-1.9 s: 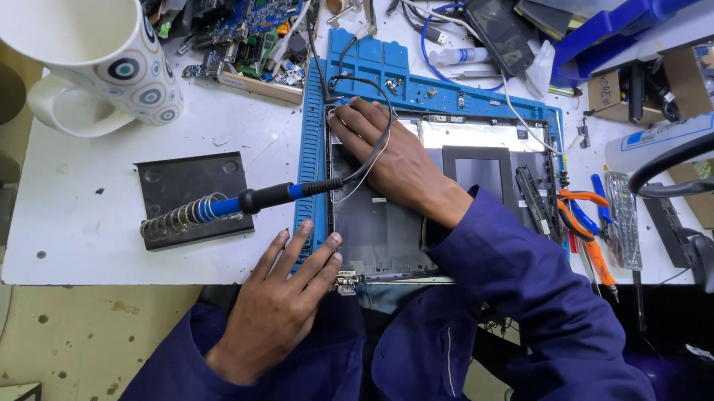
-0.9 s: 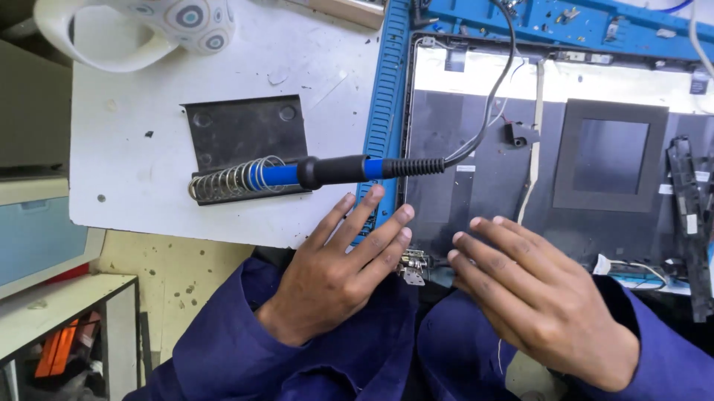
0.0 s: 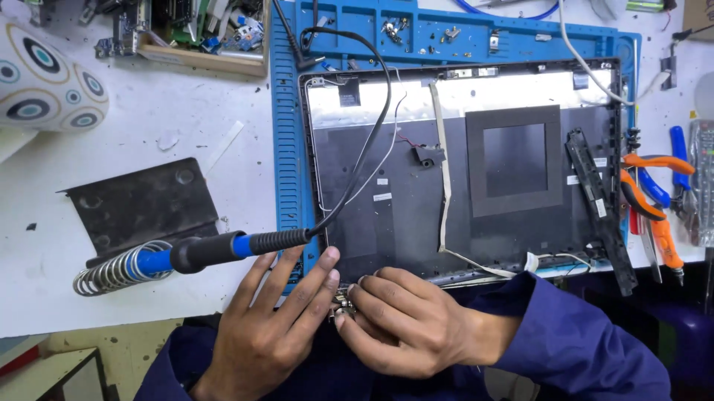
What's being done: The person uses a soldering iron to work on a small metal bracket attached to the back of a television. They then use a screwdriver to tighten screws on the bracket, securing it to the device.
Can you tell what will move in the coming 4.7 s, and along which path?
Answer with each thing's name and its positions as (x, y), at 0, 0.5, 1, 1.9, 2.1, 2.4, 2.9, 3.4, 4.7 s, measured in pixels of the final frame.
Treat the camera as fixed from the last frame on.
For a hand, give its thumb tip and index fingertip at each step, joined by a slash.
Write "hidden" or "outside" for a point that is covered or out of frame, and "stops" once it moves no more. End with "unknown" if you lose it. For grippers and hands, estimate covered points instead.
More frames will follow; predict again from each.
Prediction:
thin white antenna wire: (374, 173) (374, 173) (374, 173) (374, 173) (374, 173) (374, 173) (374, 173) (336, 216) (351, 267)
left hand: (324, 298)/(337, 275) (321, 293)/(333, 276) (312, 284)/(322, 272) (321, 303)/(328, 283) (321, 310)/(326, 283) (326, 319)/(328, 283) (330, 325)/(330, 285) (343, 342)/(324, 284) (335, 333)/(326, 287)
right hand: (347, 316)/(348, 320) (346, 325)/(346, 313) (340, 315)/(340, 307) (467, 336)/(466, 333) (492, 379)/(494, 370) outside (378, 259)/(336, 237) (387, 219)/(355, 221) (368, 291)/(348, 260)

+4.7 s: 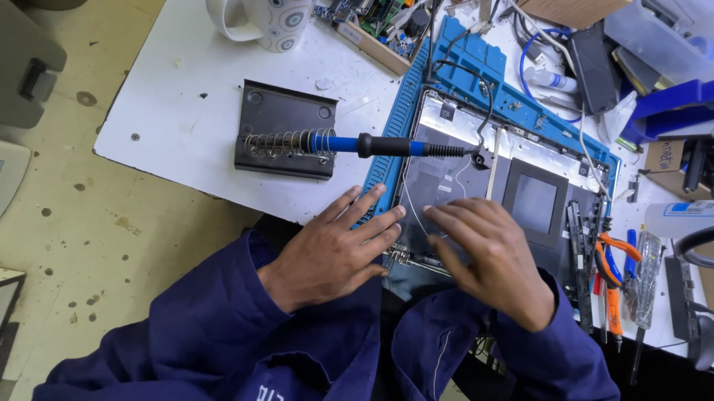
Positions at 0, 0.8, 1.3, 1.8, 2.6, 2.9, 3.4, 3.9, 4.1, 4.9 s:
thin white antenna wire: (419, 222) (425, 229) (425, 228) (425, 224) (418, 231) (413, 235) (407, 233) (447, 205) (447, 205) (406, 237)
left hand: (386, 272)/(397, 230) (399, 249)/(389, 231) (395, 229)/(401, 187) (395, 212)/(405, 183) (395, 219)/(399, 193) (394, 222)/(390, 203) (390, 215)/(387, 203) (392, 226)/(383, 209) (391, 219)/(382, 209) (382, 216)/(384, 213)
right hand: (435, 237)/(428, 210) (417, 210)/(412, 189) (411, 208)/(408, 195) (406, 206)/(411, 210) (398, 222)/(401, 215) (395, 230)/(401, 218) (397, 232)/(396, 222) (409, 229)/(403, 222) (405, 230)/(399, 223) (392, 235)/(399, 229)

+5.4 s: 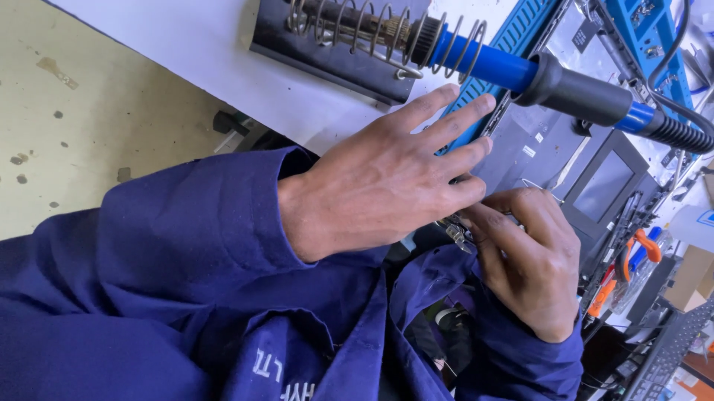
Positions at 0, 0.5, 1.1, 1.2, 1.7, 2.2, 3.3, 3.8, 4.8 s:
thin white antenna wire: (529, 183) (523, 169) (512, 163) (525, 179) (569, 255) (478, 276) (524, 249) (521, 247) (530, 255)
left hand: (454, 188)/(458, 184) (448, 203)/(442, 198) (437, 219)/(432, 209) (436, 217)/(427, 209) (435, 214)/(419, 210) (436, 207)/(435, 206) (468, 180)/(466, 192) (467, 180)/(471, 185) (474, 183)/(470, 191)
right hand: (474, 212)/(465, 207) (454, 214)/(465, 219) (474, 223)/(465, 221) (477, 236)/(464, 229) (451, 245)/(451, 252) (461, 257)/(455, 250) (474, 255)/(454, 242) (473, 254)/(453, 241) (478, 243)/(464, 243)

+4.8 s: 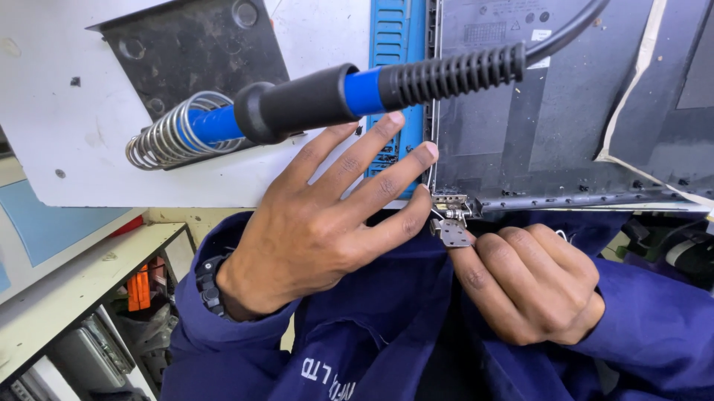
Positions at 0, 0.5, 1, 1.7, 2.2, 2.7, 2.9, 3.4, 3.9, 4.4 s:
thin white antenna wire: (560, 234) (568, 241) (577, 247) (602, 245) (444, 211) (437, 213) (438, 209) (457, 221) (478, 233) (501, 247)
left hand: (412, 186)/(417, 194) (426, 186)/(422, 196) (418, 191)/(421, 197) (424, 186)/(429, 199) (414, 199)/(431, 191) (421, 208)/(428, 203) (420, 211)/(429, 199) (417, 221)/(434, 205) (418, 220)/(433, 204) (425, 230)/(432, 209)
right hand: (464, 243)/(461, 242) (464, 245)/(460, 242) (471, 246)/(468, 239) (491, 239)/(483, 229) (487, 255)/(468, 230) (490, 253)/(473, 224) (493, 249)/(476, 222) (499, 238)/(482, 218) (496, 245)/(478, 221) (487, 234)/(473, 227)

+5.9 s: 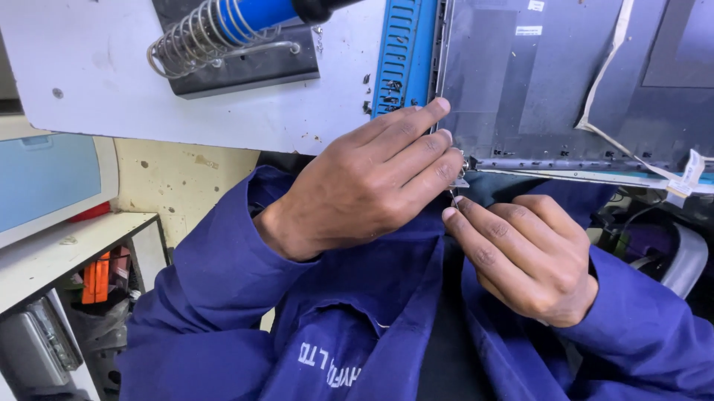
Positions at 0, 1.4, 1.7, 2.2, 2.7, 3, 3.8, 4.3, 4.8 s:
metal hinge bracket with long thin arm: (461, 169) (470, 166) (474, 163) (476, 166) (486, 144) (407, 1) (367, 51) (356, 151) (352, 92)
thin white antenna wire: (453, 197) (477, 180) (495, 185) (572, 142) (571, 132) (569, 128) (467, 153) (459, 150) (461, 146)
left hand: (452, 155)/(453, 155) (465, 159)/(459, 161) (465, 161)/(460, 163) (471, 167)/(464, 161) (485, 156)/(480, 152) (482, 150)/(482, 140) (444, 224)/(444, 224) (470, 238)/(429, 251) (425, 176)/(439, 149)
right hand: (471, 234)/(451, 215) (511, 213)/(486, 186) (517, 226)/(514, 207) (483, 194)/(502, 179) (509, 173)/(501, 167) (508, 168)/(498, 164) (502, 161)/(493, 143) (493, 144)/(480, 134) (501, 141)/(483, 130)

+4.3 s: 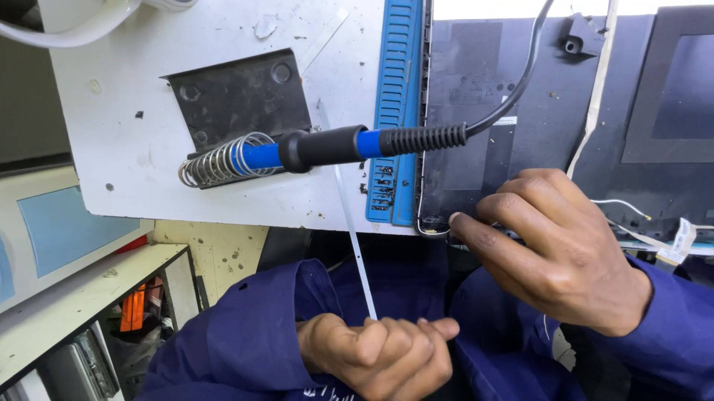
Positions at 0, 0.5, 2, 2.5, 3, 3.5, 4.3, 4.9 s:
metal hinge bracket with long thin arm: (350, 228) (344, 180) (318, 141) (313, 136) (306, 127) (300, 128) (344, 132) (336, 127)
thin white antenna wire: (440, 233) (442, 227) (445, 222) (441, 221) (445, 221) (453, 215) (444, 224) (442, 220)
left hand: (454, 314)/(417, 323) (409, 257)/(424, 227) (425, 231)/(427, 229) (432, 237)/(430, 228) (431, 235)/(435, 228) (432, 230)/(440, 217) (451, 257)/(446, 246) (417, 218)/(412, 222)
right hand: (469, 229)/(458, 218) (477, 226)/(462, 213) (474, 217)/(470, 214) (481, 217)/(463, 216) (478, 213)/(471, 215) (493, 211)/(477, 208) (489, 224)/(473, 216) (492, 221)/(468, 213)

